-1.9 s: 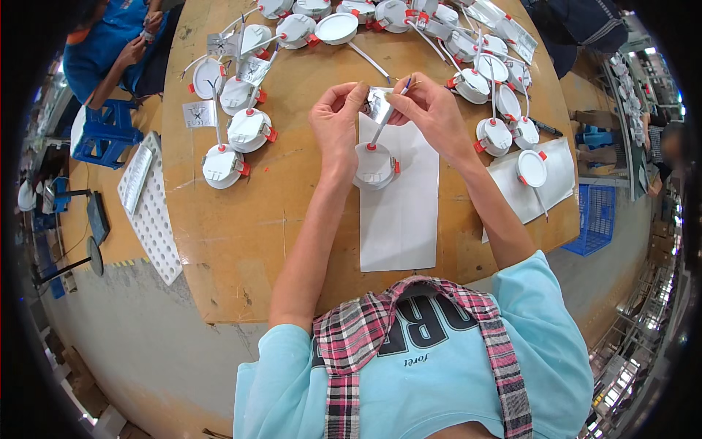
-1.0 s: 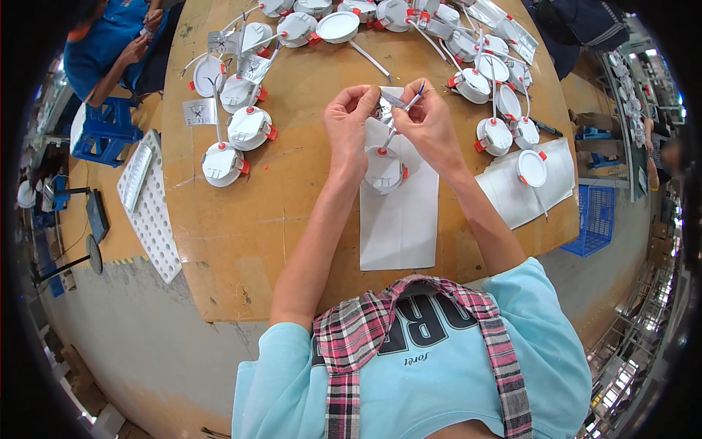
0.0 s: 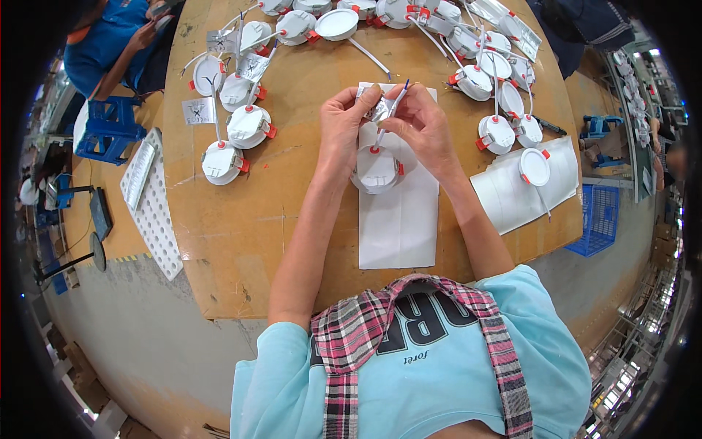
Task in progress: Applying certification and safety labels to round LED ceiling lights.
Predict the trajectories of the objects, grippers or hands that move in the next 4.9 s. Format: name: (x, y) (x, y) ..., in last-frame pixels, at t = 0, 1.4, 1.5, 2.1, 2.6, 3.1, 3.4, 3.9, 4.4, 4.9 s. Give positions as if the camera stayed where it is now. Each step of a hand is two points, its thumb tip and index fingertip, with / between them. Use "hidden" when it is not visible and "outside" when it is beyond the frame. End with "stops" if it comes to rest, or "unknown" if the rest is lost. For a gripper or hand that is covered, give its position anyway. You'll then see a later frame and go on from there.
round white LED light with red clips: (376, 170) (377, 167) (376, 165) (384, 160) (385, 164) (378, 179) (385, 186) (379, 183) (381, 179) (382, 185)
silver safety label: (380, 110) (384, 105) (383, 104) (374, 96) (368, 103) (372, 116) (374, 117) stops
left hand: (375, 88)/(381, 94) (374, 82)/(385, 88) (374, 82)/(383, 88) (388, 124)/(384, 117) (373, 110)/(377, 104) (375, 112)/(377, 111) (388, 125)/(388, 112) (402, 134)/(389, 101) (389, 126)/(385, 110) (372, 118)/(378, 118)
right hand: (383, 117)/(390, 96) (395, 109)/(398, 97) (398, 104)/(397, 98) (403, 101)/(395, 100) (387, 115)/(387, 117) (392, 110)/(396, 125) (393, 109)/(404, 130) (401, 107)/(410, 130) (399, 105)/(405, 126) (397, 107)/(396, 125)

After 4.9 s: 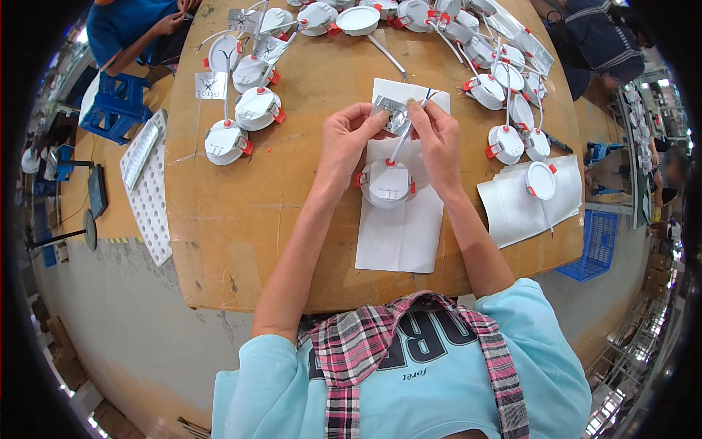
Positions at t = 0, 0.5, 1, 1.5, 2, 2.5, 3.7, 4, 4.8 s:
round white LED light with red clips: (387, 183) (388, 183) (380, 183) (388, 183) (390, 190) (381, 182) (365, 186) (369, 184) (392, 189)
silver safety label: (392, 114) (394, 114) (391, 114) (386, 116) (384, 125) (375, 114) (395, 125) (396, 115) (384, 125)
left hand: (385, 113)/(390, 115) (385, 122)/(391, 114) (397, 138)/(396, 126) (389, 120)/(392, 116) (393, 129)/(394, 124) (375, 118)/(382, 108) (390, 134)/(375, 100) (392, 135)/(378, 99) (374, 111)/(381, 115)
right hand: (411, 104)/(408, 124) (415, 104)/(408, 112) (412, 106)/(410, 104) (407, 106)/(406, 107) (412, 120)/(408, 119) (397, 120)/(398, 106) (400, 116)/(403, 117) (400, 119)/(399, 115) (400, 118)/(400, 100)

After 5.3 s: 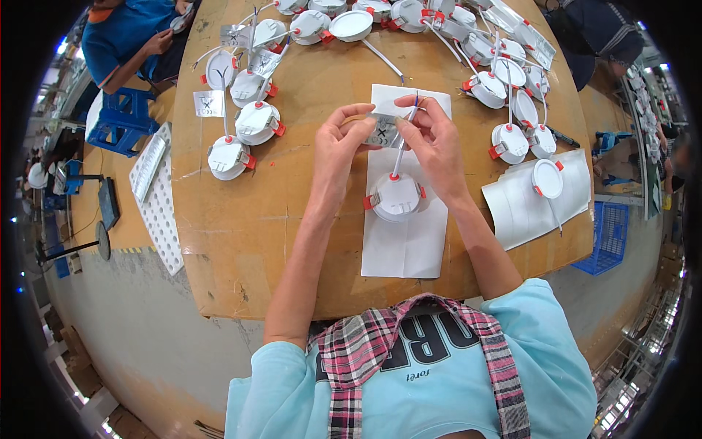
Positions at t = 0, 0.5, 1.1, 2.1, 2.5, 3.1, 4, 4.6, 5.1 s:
round white LED light with red clips: (396, 198) (394, 191) (393, 197) (397, 177) (391, 179) (378, 182) (332, 122) (342, 129) (326, 157)
silver safety label: (383, 131) (380, 126) (380, 131) (402, 110) (390, 111) (377, 116) hidden hidden hidden
round white LED light with silver tag: (228, 158) (228, 158) (228, 158) (228, 158) (238, 154) (250, 141) (268, 121) (275, 133) (247, 146)
round white LED light with silver tag: (258, 123) (258, 123) (258, 123) (258, 123) (258, 123) (258, 123) (289, 103) (307, 117) (300, 113)
left hand: (371, 120)/(375, 112) (394, 134)/(395, 126) (394, 140)/(399, 135) (220, 112)/(205, 112) (218, 122)/(226, 133) (247, 89)/(248, 107) (277, 65)/(258, 66) (316, 93)/(297, 63) (307, 110)/(297, 87)
right hand: (400, 124)/(398, 109) (402, 117)/(399, 123) (407, 114)/(395, 124) (430, 99)/(405, 102) (416, 96)/(389, 115) (400, 92)/(375, 116) (295, 50)/(288, 63) (284, 64)/(291, 65) (274, 110)/(295, 84)

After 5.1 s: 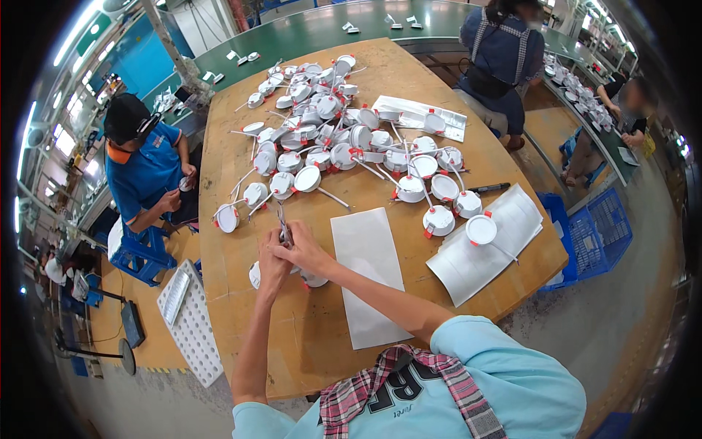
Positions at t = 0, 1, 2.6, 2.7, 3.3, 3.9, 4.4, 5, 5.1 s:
round white LED light with red clips: (315, 275) (301, 268) (256, 145) (256, 146) (250, 55) hidden hidden hidden hidden
round white LED light with silver tag: (260, 274) (270, 261) (234, 138) (234, 138) hidden hidden hidden hidden hidden
round white LED light with silver tag: (291, 248) (275, 246) (239, 132) (239, 132) hidden hidden hidden hidden hidden
left hand: (295, 246)/(285, 230) (271, 240)/(274, 253) (234, 129)/(229, 140) (232, 129)/(224, 139) (232, 73)/(217, 85) (226, 126)/(226, 126) (279, 157)/(270, 143) (302, 156)/(299, 156) (299, 164)/(295, 161)
right hand: (272, 249)/(282, 229) (346, 232)/(342, 225) (352, 249)/(346, 242) (351, 249)/(345, 242) (358, 278)/(357, 269) (355, 257)/(348, 250) (323, 197)/(316, 178) (305, 161)/(307, 144) (304, 169)/(305, 151)

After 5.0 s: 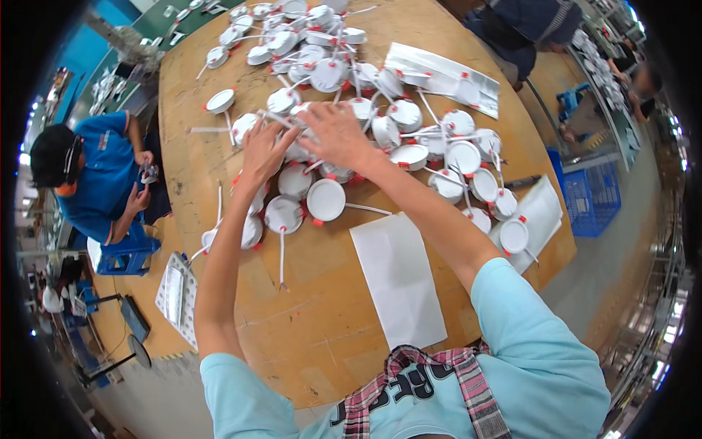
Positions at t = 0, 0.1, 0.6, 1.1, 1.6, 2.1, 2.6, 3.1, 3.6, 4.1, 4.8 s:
white backing paper sheet: (399, 281) (399, 281) (399, 281) (390, 293) (214, 363) (294, 276) (315, 223) hidden hidden hidden hidden
white-backed sheet of silver labels: (526, 225) (526, 225) (526, 225) (526, 225) (526, 225) (526, 225) (526, 225) (526, 225) (526, 225) (526, 225) (477, 282)
round white LED light with red clips: (513, 236) (513, 236) (513, 236) (513, 236) (513, 236) (513, 236) (513, 236) (513, 236) (513, 236) (509, 226) (541, 223)
left hand: (295, 133)/(288, 127) (293, 147)/(284, 136) (391, 276)/(384, 252) (380, 318)/(370, 304) (229, 390)/(224, 386) (282, 296)/(283, 289) (301, 241)/(308, 242) (311, 285)/(316, 285) (193, 361)/(187, 351) (449, 307)/(472, 294) (413, 306)/(422, 299)
right hand: (301, 141)/(301, 116) (302, 154)/(300, 128) (399, 223)/(394, 207) (420, 260)/(417, 246) (329, 342)/(322, 342) (297, 338)/(285, 342) (306, 345)/(291, 348) (292, 351)/(283, 352) (315, 355)/(308, 355) (502, 245)/(523, 217) (526, 240)/(542, 222)

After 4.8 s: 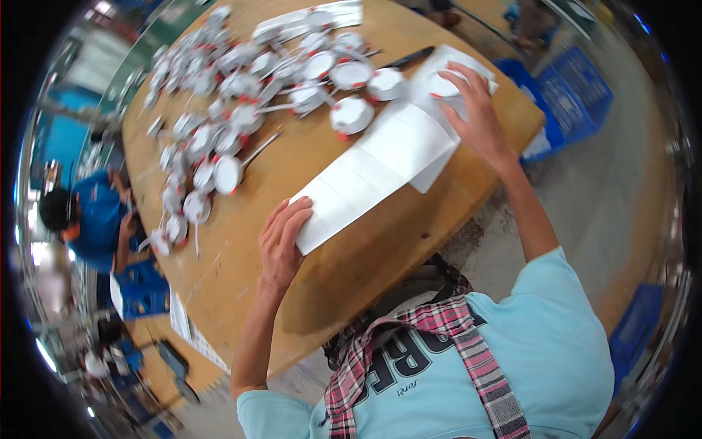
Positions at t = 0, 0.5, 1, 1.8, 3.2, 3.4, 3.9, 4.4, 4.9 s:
white-backed sheet of silver labels: (375, 172) (308, 263) (291, 261) (292, 259) (277, 255) (276, 252) (280, 251) (283, 255) (278, 257)
left hand: (315, 227)/(312, 212) (290, 310)/(276, 301) (279, 320)/(273, 294) (275, 318)/(272, 304) (262, 308)/(261, 302) (253, 299)/(253, 297) (244, 291)/(247, 292) (246, 296)/(248, 295) (241, 295)/(233, 289)
right hand: (443, 113)/(443, 80) (370, 230)/(330, 224) (363, 252)/(323, 239) (361, 213)/(341, 222) (338, 235)/(325, 231) (329, 207)/(330, 201) (325, 204)/(327, 191) (340, 199)/(336, 191) (337, 199)/(327, 193)

